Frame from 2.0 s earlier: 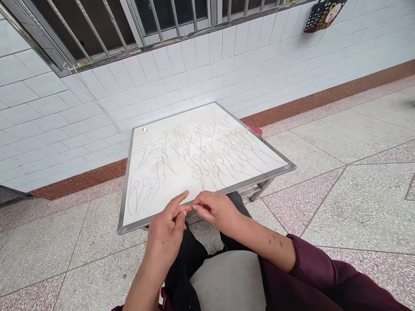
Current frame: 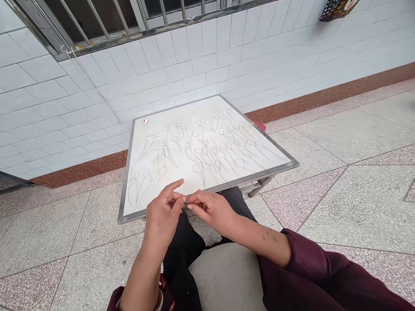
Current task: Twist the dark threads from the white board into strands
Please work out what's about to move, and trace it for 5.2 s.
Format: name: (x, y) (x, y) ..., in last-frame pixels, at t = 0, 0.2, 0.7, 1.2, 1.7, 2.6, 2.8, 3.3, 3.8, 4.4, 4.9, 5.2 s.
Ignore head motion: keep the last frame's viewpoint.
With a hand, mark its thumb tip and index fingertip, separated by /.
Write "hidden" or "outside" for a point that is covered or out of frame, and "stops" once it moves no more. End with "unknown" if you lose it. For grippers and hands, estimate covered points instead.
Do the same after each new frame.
thin dark thread: (186, 202) (186, 203) (187, 202) (184, 204) (182, 205) (177, 202) (175, 202) (174, 200) (172, 196) (176, 197) (171, 185) (168, 181)
left hand: (185, 197)/(184, 183) (185, 197)/(182, 184) (187, 196)/(182, 184) (183, 199)/(184, 186) (177, 193)/(175, 181) (159, 188)/(159, 176) (157, 186)/(156, 175) (150, 188)/(148, 176) (165, 189)/(160, 178) (165, 194)/(160, 181) (152, 189)/(149, 183) (151, 194)/(147, 186)
right hand: (191, 205)/(189, 206) (191, 205)/(187, 206) (190, 204)/(186, 206) (186, 210)/(185, 214) (187, 212)/(188, 216) (194, 215)/(195, 220) (195, 215)/(196, 221) (208, 199)/(202, 200) (179, 201)/(179, 201) (188, 197)/(187, 202) (188, 192)/(187, 196) (186, 192)/(184, 196)

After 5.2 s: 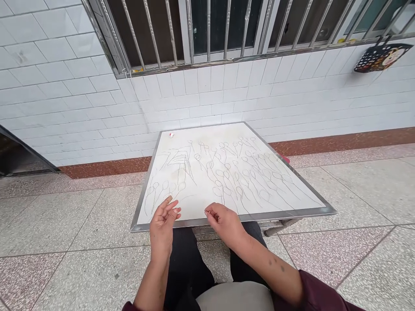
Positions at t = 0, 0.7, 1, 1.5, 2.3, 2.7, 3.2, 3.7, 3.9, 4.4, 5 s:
thin dark thread: (193, 197) (191, 203) (193, 208) (197, 218) (215, 233) (215, 238) (215, 237) (212, 230) (214, 229) (208, 216) (192, 209)
left hand: (177, 207)/(171, 198) (171, 214)/(169, 209) (178, 218)/(175, 212) (183, 221)/(179, 213) (173, 222)/(163, 206) (183, 222)/(174, 206) (182, 223)/(168, 207) (188, 222)/(173, 205) (183, 216)/(169, 202) (170, 209)/(163, 201) (194, 214)/(194, 206)
right hand: (209, 214)/(206, 217) (206, 225)/(205, 222) (202, 213)/(197, 207) (209, 217)/(197, 215) (205, 218)/(201, 220) (202, 223)/(195, 221) (202, 224)/(195, 226) (202, 223)/(200, 221) (203, 217)/(201, 216) (197, 201)/(198, 203) (187, 193)/(188, 196)

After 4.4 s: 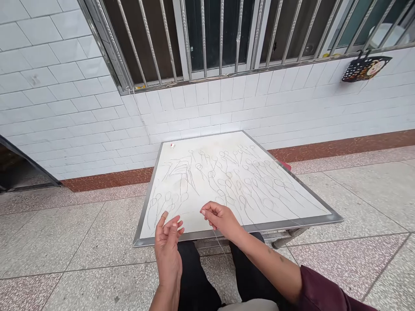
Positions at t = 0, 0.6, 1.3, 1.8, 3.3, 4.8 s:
thin dark thread: (213, 228) (195, 220) (198, 217) (200, 217) (187, 182) (187, 182)
thin dark thread: (184, 187) (184, 187) (184, 187) (184, 187) (185, 191) (191, 219)
left hand: (175, 222)/(167, 213) (199, 226)/(198, 218) (198, 226)/(189, 210) (199, 234)/(193, 217) unknown
right hand: (202, 212)/(202, 215) (191, 205)/(192, 208) (196, 205)/(197, 208) (198, 206)/(200, 210) (185, 180)/(185, 181) (198, 230)/(197, 233)

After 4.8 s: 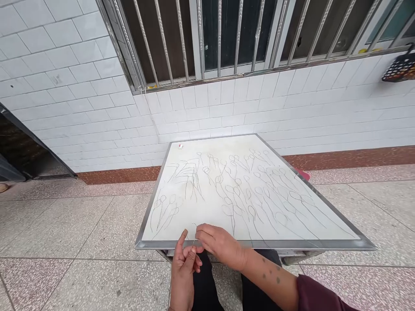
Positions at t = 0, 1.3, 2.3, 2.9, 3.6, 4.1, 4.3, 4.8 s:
thin dark thread: (195, 226) (227, 274) (214, 269) (213, 265) (215, 271) (212, 285) (209, 295) (205, 291)
left hand: (193, 246)/(185, 232) (203, 258)/(199, 233) (207, 269)/(211, 241) (199, 256)/(205, 238) (207, 273)/(212, 248) (208, 292)/(211, 255) (205, 303)/(211, 263) (199, 300)/(207, 267)
right hand: (201, 240)/(200, 243) (219, 243)/(212, 241) (222, 260)/(211, 261) (224, 257)/(212, 258) (224, 260)/(215, 262) (225, 264)/(215, 273) (220, 275)/(213, 282) (218, 272)/(211, 279)

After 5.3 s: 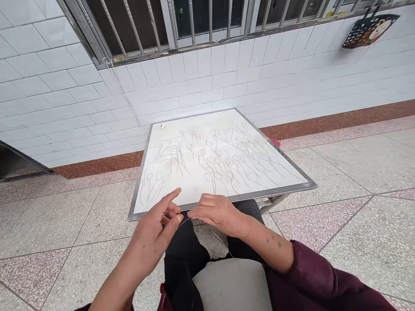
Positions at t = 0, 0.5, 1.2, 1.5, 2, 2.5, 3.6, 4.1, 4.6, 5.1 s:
thin dark thread: (186, 219) (192, 211) (195, 203) (190, 205) (198, 203) (200, 201) (199, 202) (197, 202) (195, 201) (192, 200)
left hand: (178, 215)/(179, 193) (187, 211)/(186, 193) (183, 206)/(182, 191) (177, 199)/(175, 187) (192, 204)/(197, 189) (192, 204)/(199, 191) (195, 201)/(199, 188) (193, 198)/(195, 186) (192, 199)/(195, 188) (188, 195)/(190, 184)
right hand: (194, 216)/(191, 217) (197, 211)/(197, 210) (203, 204)/(202, 208) (203, 205)/(202, 209) (202, 208)/(198, 208) (205, 206)/(202, 206) (202, 204)/(201, 203) (201, 206)/(195, 203) (202, 207)/(195, 207) (199, 208)/(192, 200)

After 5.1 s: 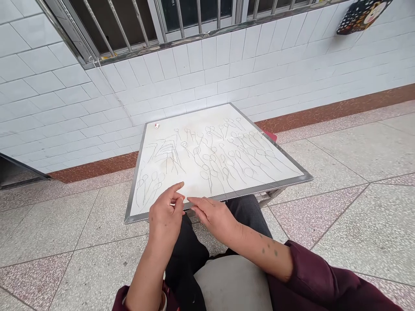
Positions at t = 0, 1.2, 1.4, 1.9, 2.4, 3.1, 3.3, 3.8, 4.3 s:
thin dark thread: (186, 201) (188, 208) (187, 207) (195, 211) (181, 213) (181, 193) (192, 201) (191, 196) (188, 196)
left hand: (181, 197)/(183, 185) (178, 197)/(180, 185) (175, 197)/(177, 185) (168, 200)/(170, 186) (155, 198)/(156, 181) (157, 200)/(157, 189) (166, 206)/(163, 191) (160, 208)/(162, 194) (162, 207)/(163, 195)
right hand: (194, 209)/(186, 201) (196, 210)/(193, 217) (199, 214)/(196, 221) (212, 224)/(212, 233) (214, 212)/(208, 211) (189, 196)/(190, 198) (188, 198)/(184, 194) (192, 194)/(188, 192) (191, 199)/(187, 196)

